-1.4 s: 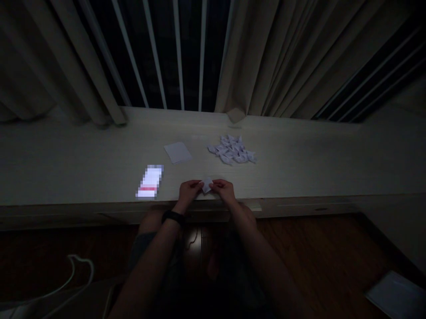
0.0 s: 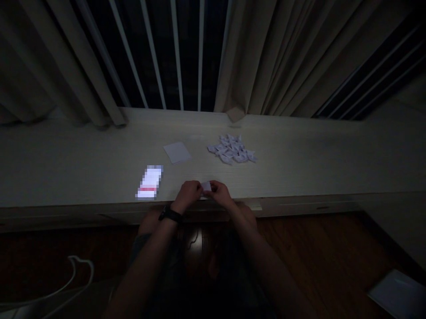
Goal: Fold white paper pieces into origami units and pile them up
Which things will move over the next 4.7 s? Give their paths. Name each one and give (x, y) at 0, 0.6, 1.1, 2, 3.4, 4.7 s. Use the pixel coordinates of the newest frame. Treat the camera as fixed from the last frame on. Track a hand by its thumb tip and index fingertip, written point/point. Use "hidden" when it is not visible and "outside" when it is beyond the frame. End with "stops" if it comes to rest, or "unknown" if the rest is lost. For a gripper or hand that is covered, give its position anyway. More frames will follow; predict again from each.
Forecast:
small folded white paper: (206, 187) (206, 187) (206, 187) (203, 196) (201, 185) (202, 189)
right hand: (205, 192)/(206, 186) (205, 191)/(206, 181) (205, 191)/(206, 181) (212, 197)/(205, 195) (204, 189)/(203, 184) (206, 185)/(208, 183)

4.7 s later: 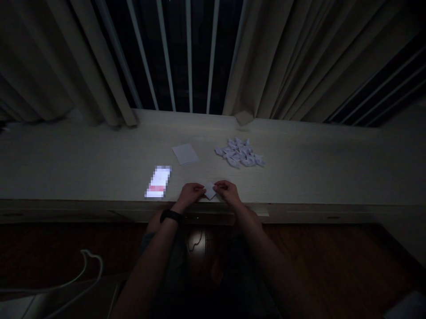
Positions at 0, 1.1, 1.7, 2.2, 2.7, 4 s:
right hand: (214, 188)/(215, 185) (209, 193)/(212, 194) (212, 188)/(212, 189) (216, 189)/(215, 185) (214, 194)/(210, 190) (214, 193)/(212, 190)

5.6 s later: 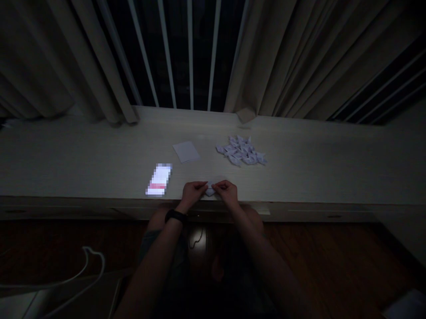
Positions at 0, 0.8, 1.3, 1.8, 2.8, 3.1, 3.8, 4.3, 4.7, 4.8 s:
left hand: (208, 186)/(208, 184) (208, 188)/(207, 185) (209, 189)/(208, 191) (209, 191)/(206, 194) (211, 192)/(209, 195) (209, 189)/(207, 193) (209, 187)/(206, 192) (210, 189)/(210, 184) stops
right hand: (213, 185)/(216, 186) (210, 190)/(212, 185) (213, 191)/(218, 183) (212, 194)/(213, 184) (212, 194)/(214, 185) (214, 191)/(213, 182) (216, 188)/(216, 177) (215, 191)/(213, 185) stops

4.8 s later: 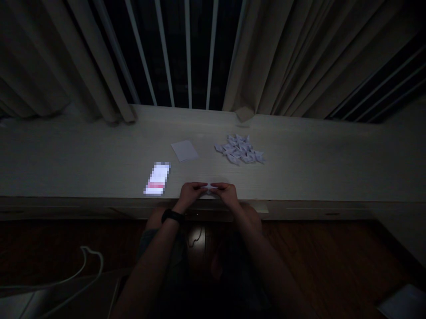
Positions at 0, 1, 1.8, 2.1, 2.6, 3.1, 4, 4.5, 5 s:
left hand: (207, 188)/(207, 184) (205, 186)/(205, 185) (215, 184)/(214, 183) (213, 181)/(211, 179) stops
right hand: (211, 189)/(211, 185) (212, 186)/(212, 185) (218, 181)/(216, 181) (217, 182)/(217, 181) (216, 185)/(215, 180) (217, 184)/(216, 182) (212, 185)/(214, 186) (211, 186)/(214, 187) (210, 190)/(212, 186)

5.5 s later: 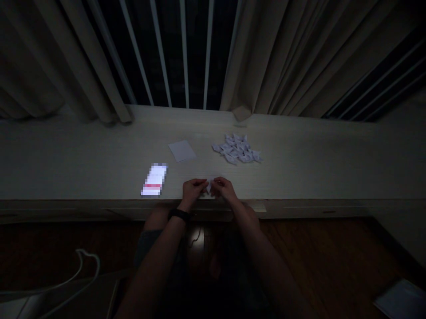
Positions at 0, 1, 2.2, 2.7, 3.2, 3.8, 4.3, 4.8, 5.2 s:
left hand: (209, 183)/(206, 181) (213, 189)/(209, 192) (208, 183)/(206, 187) (207, 183)/(206, 187) (210, 188)/(209, 191) (208, 184)/(208, 188) (206, 180)/(206, 183) stops

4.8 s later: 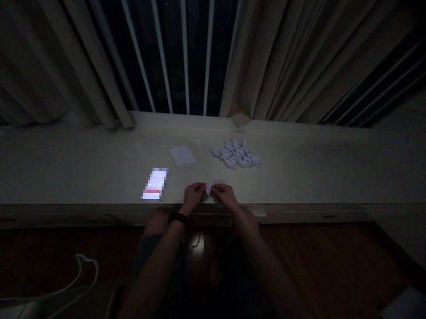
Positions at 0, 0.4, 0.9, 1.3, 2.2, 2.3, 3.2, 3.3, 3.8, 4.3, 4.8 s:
left hand: (206, 186)/(207, 186) (206, 187)/(207, 185) (210, 189)/(210, 189) (210, 190)/(209, 187) (208, 188)/(209, 186) (209, 187)/(209, 188) (211, 195)/(207, 194) (210, 195)/(207, 195) (208, 194)/(207, 195) (207, 194)/(205, 195) (206, 189)/(205, 188)

